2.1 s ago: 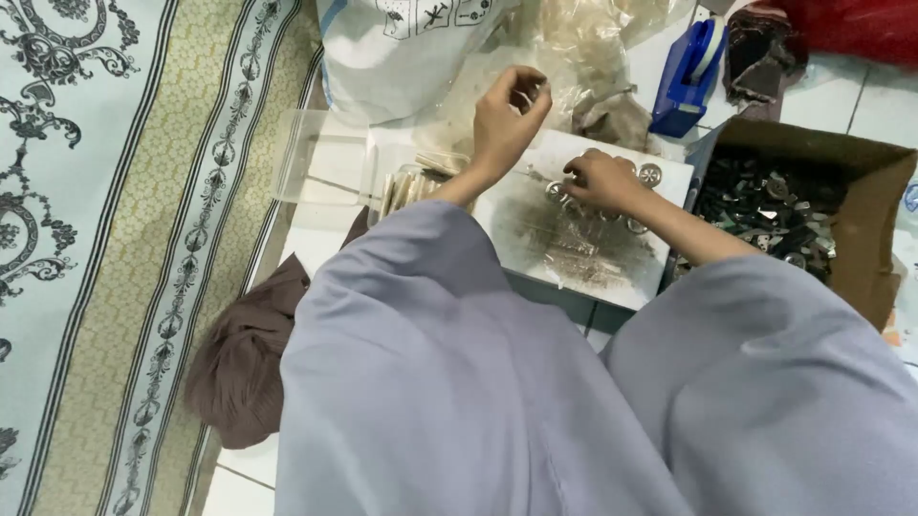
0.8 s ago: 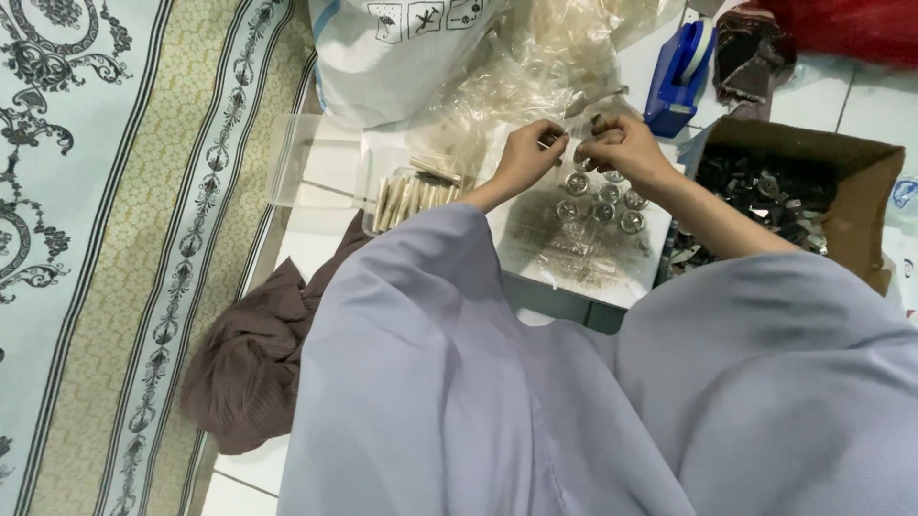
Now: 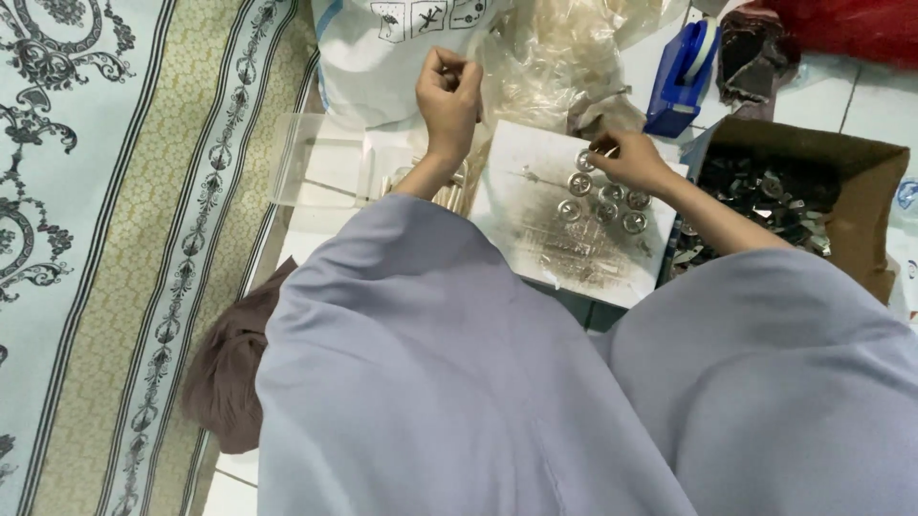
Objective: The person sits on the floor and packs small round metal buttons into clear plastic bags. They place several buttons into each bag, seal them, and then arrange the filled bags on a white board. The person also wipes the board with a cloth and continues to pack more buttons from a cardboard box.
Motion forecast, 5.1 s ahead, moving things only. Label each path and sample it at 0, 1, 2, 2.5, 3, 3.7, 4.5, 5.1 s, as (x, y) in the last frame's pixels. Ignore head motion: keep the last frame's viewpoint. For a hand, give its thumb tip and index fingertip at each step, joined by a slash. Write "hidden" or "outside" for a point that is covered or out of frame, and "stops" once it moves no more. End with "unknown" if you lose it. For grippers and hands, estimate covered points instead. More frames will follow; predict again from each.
clear plastic bag: (462, 126) (561, 163) (512, 119) (566, 134) (582, 155) (576, 150) (547, 147) (574, 161)
round metal button: (579, 183) (624, 130) hidden hidden hidden hidden hidden hidden
round metal button: (569, 211) (569, 211) (569, 211) (569, 211) (569, 211) (569, 211) (565, 206) (619, 153)
left hand: (473, 65)/(464, 75) (595, 155)/(595, 147) (515, 76)/(509, 78) (575, 108)/(575, 105) (586, 139)/(584, 130) (579, 130)/(578, 125) (568, 102)/(562, 104) (595, 142)/(594, 135)
right hand: (588, 155)/(589, 149) (632, 124)/(634, 120) (603, 142)/(604, 138) (578, 158)/(586, 152) (589, 159)/(601, 141) (598, 138)/(611, 123) (565, 212)/(567, 196) (615, 154)/(618, 149)

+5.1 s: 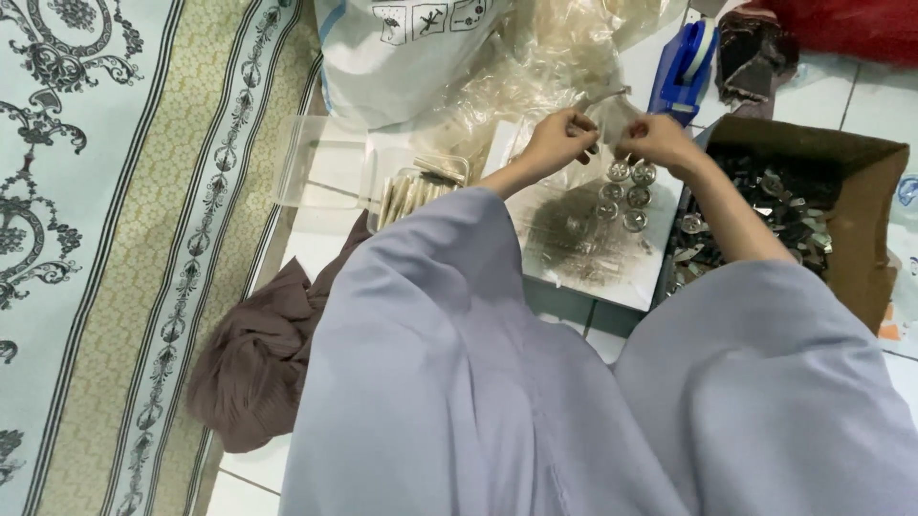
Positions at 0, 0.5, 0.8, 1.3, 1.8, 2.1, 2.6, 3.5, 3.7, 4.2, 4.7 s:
clear plastic bag: (577, 158) (576, 148) (529, 135) (574, 157) (561, 158) (574, 150) (520, 130) (545, 153) (549, 151) (550, 150) (549, 140)
round metal button: (621, 148) (601, 123) hidden hidden hidden hidden hidden hidden hidden hidden hidden
round metal button: (618, 171) (618, 171) (618, 171) (626, 156) (637, 115) (601, 122) hidden hidden hidden hidden hidden
round metal button: (612, 192) (612, 192) (612, 192) (612, 192) (612, 192) (612, 192) (612, 192) (604, 180) (630, 129) (614, 145) (605, 129)
round metal button: (607, 211) (607, 211) (607, 211) (607, 211) (607, 211) (607, 211) (607, 211) (611, 193) (634, 144) (624, 152) (610, 132)
left hand: (597, 138)/(596, 131) (591, 129)/(587, 125) (539, 93)/(526, 98) (590, 138)/(588, 127) (603, 142)/(602, 138) (591, 140)/(588, 138) (514, 100)/(505, 106) (595, 139)/(591, 132) (596, 141)/(594, 134) (599, 141)/(593, 140) (586, 118)/(582, 117)
right hand: (618, 151)/(620, 146) (599, 126)/(613, 117) (622, 115)/(630, 114) (628, 157)/(631, 146) (637, 111)/(638, 113) (623, 123)/(618, 122) (609, 182)/(619, 166) (609, 183)/(610, 175) (631, 129)/(633, 123) (616, 142)/(627, 139) (613, 126)/(616, 115)

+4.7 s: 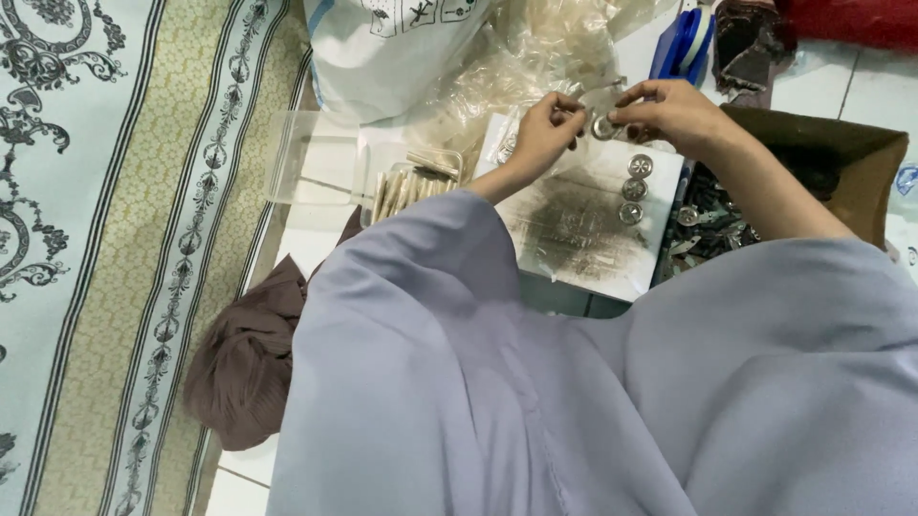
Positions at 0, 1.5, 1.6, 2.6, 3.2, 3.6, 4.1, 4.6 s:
clear plastic bag: (545, 136) (506, 112) (510, 109) (568, 159) (564, 157) (568, 153) (562, 143) (564, 131)
round metal button: (640, 166) (640, 166) (638, 159) (636, 160) (631, 135) (620, 131) (598, 138) hidden
round metal button: (634, 189) (634, 189) (634, 189) (634, 166) (643, 123) (641, 128) (617, 124) (614, 102)
left hand: (583, 114)/(579, 112) (509, 60)/(498, 74) (511, 62)/(499, 72) (606, 128)/(603, 125) (590, 124)/(587, 123) (604, 130)/(599, 129) (592, 111)/(586, 112) (584, 102)/(582, 103)
right hand: (611, 122)/(614, 110) (626, 105)/(635, 92) (632, 160)/(639, 121) (642, 159)/(649, 147) (644, 125)/(642, 120) (632, 117)/(641, 116) (607, 123)/(618, 117) (608, 97)/(625, 98)

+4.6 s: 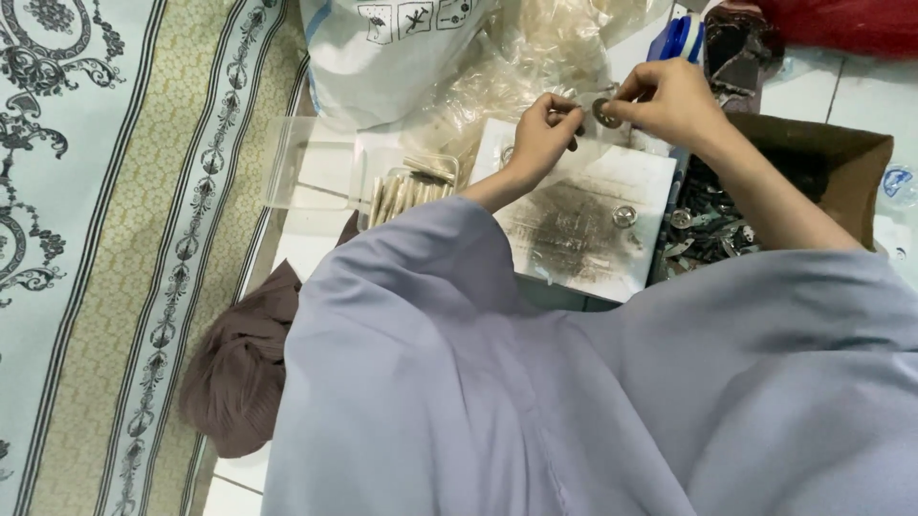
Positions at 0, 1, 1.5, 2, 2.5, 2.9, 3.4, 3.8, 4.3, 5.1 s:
clear plastic bag: (559, 140) (558, 139) (575, 161) (576, 159) (611, 99) (626, 97) (604, 118) (583, 135) (580, 164) (586, 149)
round metal button: (624, 216) (623, 211) (628, 194) (615, 131) hidden hidden hidden hidden hidden hidden
left hand: (579, 112)/(577, 114) (572, 103)/(567, 106) (588, 124)/(586, 117) (588, 118)/(583, 121) (594, 75)/(585, 83) (610, 69)/(602, 78) (575, 172)/(578, 162) (571, 181)/(572, 176) (570, 180)/(574, 174) (566, 100)/(573, 85)
right hand: (602, 108)/(618, 109) (622, 227)/(621, 204) (622, 205)/(630, 196) (607, 130)/(623, 122) (622, 142)/(616, 107) (596, 117)/(583, 108) (598, 147)/(581, 148) (597, 143)/(579, 149) (600, 161)/(588, 160) (623, 100)/(617, 86)

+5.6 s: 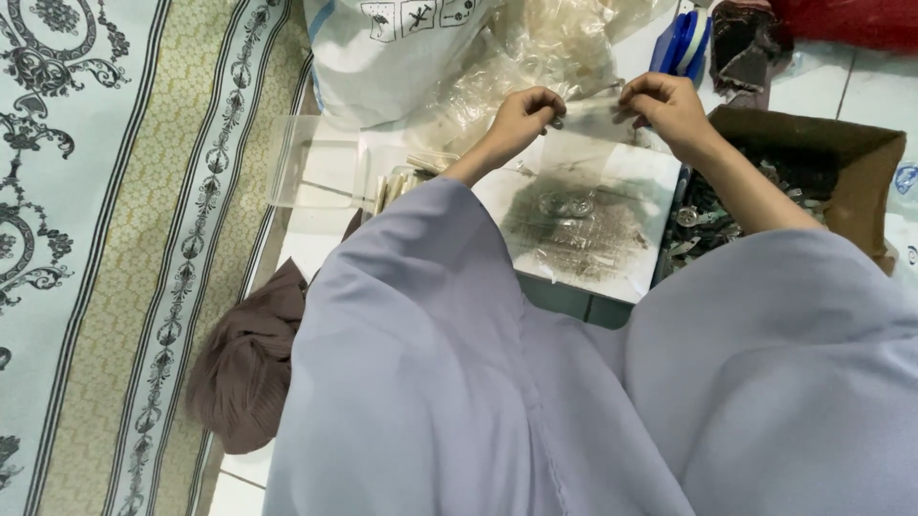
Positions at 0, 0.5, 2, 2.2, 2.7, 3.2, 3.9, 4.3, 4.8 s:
clear plastic bag: (581, 161) (578, 155) (577, 169) (575, 171) (576, 177) (575, 178) (574, 183) stops
left hand: (548, 111)/(563, 111) (559, 111)/(561, 87) (545, 127)/(554, 128) (558, 136)/(556, 134) (545, 139)/(551, 134) (558, 149)/(560, 136) (562, 161)/(559, 147) (556, 153)/(558, 141) (556, 164)/(559, 157)
right hand: (627, 99)/(621, 101) (619, 108)/(623, 88) (620, 120)/(610, 122) (616, 130)/(607, 131) (614, 134)/(609, 134) (606, 145)/(601, 133) (601, 160)/(602, 153) (600, 151)/(601, 140) (593, 168)/(590, 154)

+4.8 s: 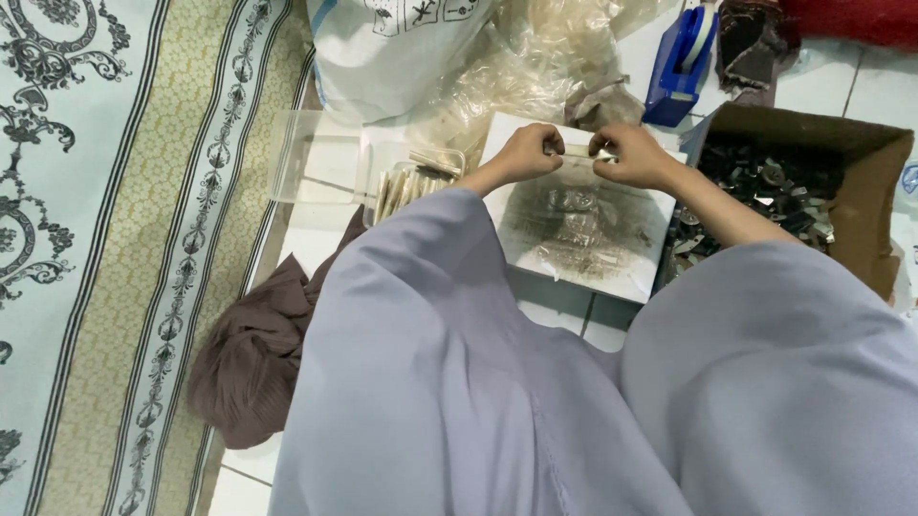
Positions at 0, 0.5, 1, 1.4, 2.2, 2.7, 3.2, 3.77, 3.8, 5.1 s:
clear plastic bag: (574, 179) (573, 178) (571, 178) (568, 179) (562, 179) (561, 180) (563, 173) (584, 138) (585, 136) (569, 176)
left hand: (558, 157)/(560, 151) (549, 152)/(551, 144) (548, 156)/(553, 148) (549, 155)/(551, 146) (551, 160)/(550, 150) (556, 167)/(554, 152) (564, 156)/(560, 154) (585, 116)/(578, 133) (588, 116)/(580, 132) (565, 154)/(551, 171)
right hand: (595, 162)/(592, 148) (596, 156)/(593, 147) (587, 165)/(587, 148) (587, 164)/(588, 156) (576, 168)/(576, 158) (567, 173)/(570, 160) (563, 161)/(564, 159) (591, 124)/(592, 122) (592, 121)/(593, 119) (661, 120)/(663, 133)

